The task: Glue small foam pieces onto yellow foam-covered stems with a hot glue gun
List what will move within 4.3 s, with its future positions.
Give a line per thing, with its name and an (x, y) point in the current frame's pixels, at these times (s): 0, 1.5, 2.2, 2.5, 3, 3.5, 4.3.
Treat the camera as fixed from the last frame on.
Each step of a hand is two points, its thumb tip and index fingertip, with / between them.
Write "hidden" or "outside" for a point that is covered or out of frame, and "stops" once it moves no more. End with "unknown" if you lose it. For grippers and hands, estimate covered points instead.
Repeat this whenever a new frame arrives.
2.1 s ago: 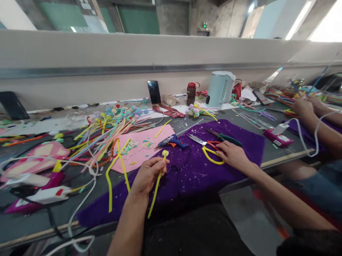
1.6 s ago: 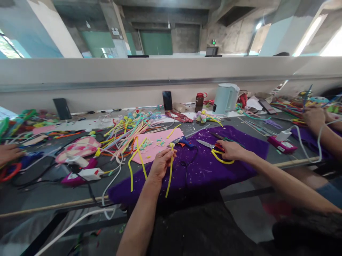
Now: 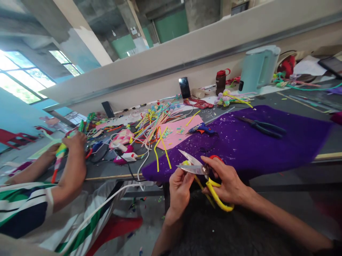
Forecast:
left hand: (193, 172)/(194, 169) (192, 175)/(193, 171) (191, 175)/(192, 171) (190, 174)/(193, 171) (189, 174)/(192, 171) (185, 171)/(188, 169) (186, 171)/(188, 168)

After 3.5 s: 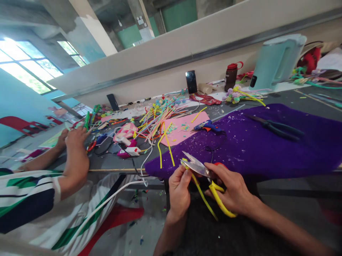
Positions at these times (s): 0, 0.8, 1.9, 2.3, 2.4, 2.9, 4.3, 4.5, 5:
yellow stem with foam flower head: (199, 188) (200, 187) (198, 187) (198, 187) (198, 186) (193, 189) (191, 185) (189, 185) (187, 183)
left hand: (190, 171)/(193, 169) (191, 171)/(193, 168) (192, 172)/(194, 169) (191, 171)/(194, 169) (191, 171)/(194, 170) (187, 170)/(193, 170) (185, 173)/(191, 174) (183, 173)/(188, 176) (183, 173)/(189, 176)

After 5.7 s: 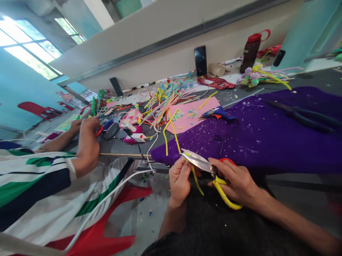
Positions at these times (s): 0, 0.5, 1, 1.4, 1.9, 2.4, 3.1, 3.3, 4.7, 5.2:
scissors with red and yellow handles: (213, 173) (214, 172) (214, 173) (213, 173) (212, 173) (212, 173) (225, 158) (209, 158) (214, 173) (212, 173)
left hand: (189, 163)/(195, 166) (188, 163)/(195, 165) (188, 165)/(194, 165) (189, 166)/(196, 166) (190, 165)/(195, 164) (190, 165)/(196, 166) (188, 160)/(194, 161) (188, 158)/(193, 160) stops
right hand: (213, 184)/(211, 161) (214, 181)/(211, 160) (212, 185)/(211, 161) (211, 184)/(210, 160) (210, 184)/(209, 160) (211, 183)/(209, 160) (214, 176)/(214, 152) (200, 172)/(201, 149) (212, 183)/(209, 158) (212, 180)/(207, 159)

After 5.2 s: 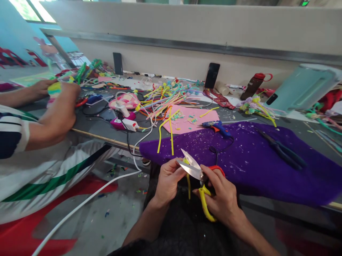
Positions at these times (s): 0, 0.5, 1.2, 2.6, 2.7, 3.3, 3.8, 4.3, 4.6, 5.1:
scissors with red and yellow handles: (203, 182) (207, 185) (205, 184) (215, 182) (215, 182) (211, 187) (212, 186) (208, 187) (214, 183) (208, 185)
right hand: (201, 189)/(203, 167) (202, 193)/(204, 170) (198, 191)/(202, 169) (206, 190)/(209, 169) (207, 191)/(210, 169) (204, 198)/(205, 174) (205, 196)/(206, 173) (202, 197)/(204, 174) (206, 192)/(209, 170) (202, 194)/(204, 172)

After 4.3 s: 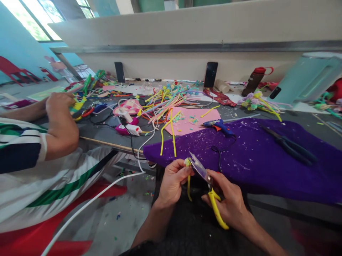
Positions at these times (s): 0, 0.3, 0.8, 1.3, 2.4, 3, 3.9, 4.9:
yellow stem with foam flower head: (189, 181) (190, 182) (189, 183) (189, 184) (188, 184) (184, 175) (201, 175) (204, 170)
scissors with red and yellow handles: (209, 186) (216, 183) (208, 185) (208, 184) (209, 184) (253, 136) (257, 139) (257, 139)
left hand: (191, 168)/(189, 169) (189, 166)/(189, 167) (190, 167)/(190, 170) (191, 168)/(190, 172) (190, 168)/(189, 171) (194, 165)/(193, 165) (206, 171)/(205, 174) (205, 171)/(205, 173)
right hand: (206, 197)/(207, 174) (210, 191)/(212, 170) (206, 194)/(207, 172) (205, 192)/(207, 170) (208, 190)/(209, 170) (255, 139)/(255, 128) (215, 178)/(207, 163) (218, 172)/(210, 151)

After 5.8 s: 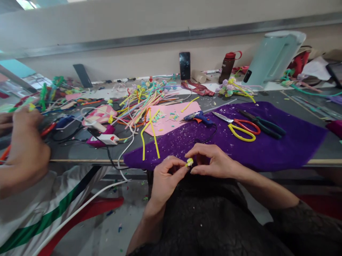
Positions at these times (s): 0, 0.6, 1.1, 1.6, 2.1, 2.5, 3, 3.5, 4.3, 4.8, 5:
yellow stem with foam flower head: (188, 166) (188, 166) (166, 168) (174, 173) (173, 173) (167, 176) (169, 176) (174, 177) (167, 150) (171, 142) (172, 144)
left hand: (187, 168)/(186, 169) (187, 168)/(186, 169) (162, 154)/(166, 151) (166, 154)/(170, 150) (164, 156)/(168, 156) (171, 162)/(172, 160) (171, 162)/(173, 162) (177, 162)/(179, 162) (172, 139)/(174, 142) (172, 144)/(173, 146) (172, 147)/(172, 147)
right hand: (193, 173)/(187, 159) (190, 170)/(185, 163) (171, 169)/(167, 166) (169, 165)/(171, 171) (174, 165)/(174, 169) (172, 165)/(171, 156) (180, 171)/(176, 163) (187, 178)/(184, 177) (176, 128)/(176, 130) (159, 130)/(161, 131) (163, 124)/(164, 125)

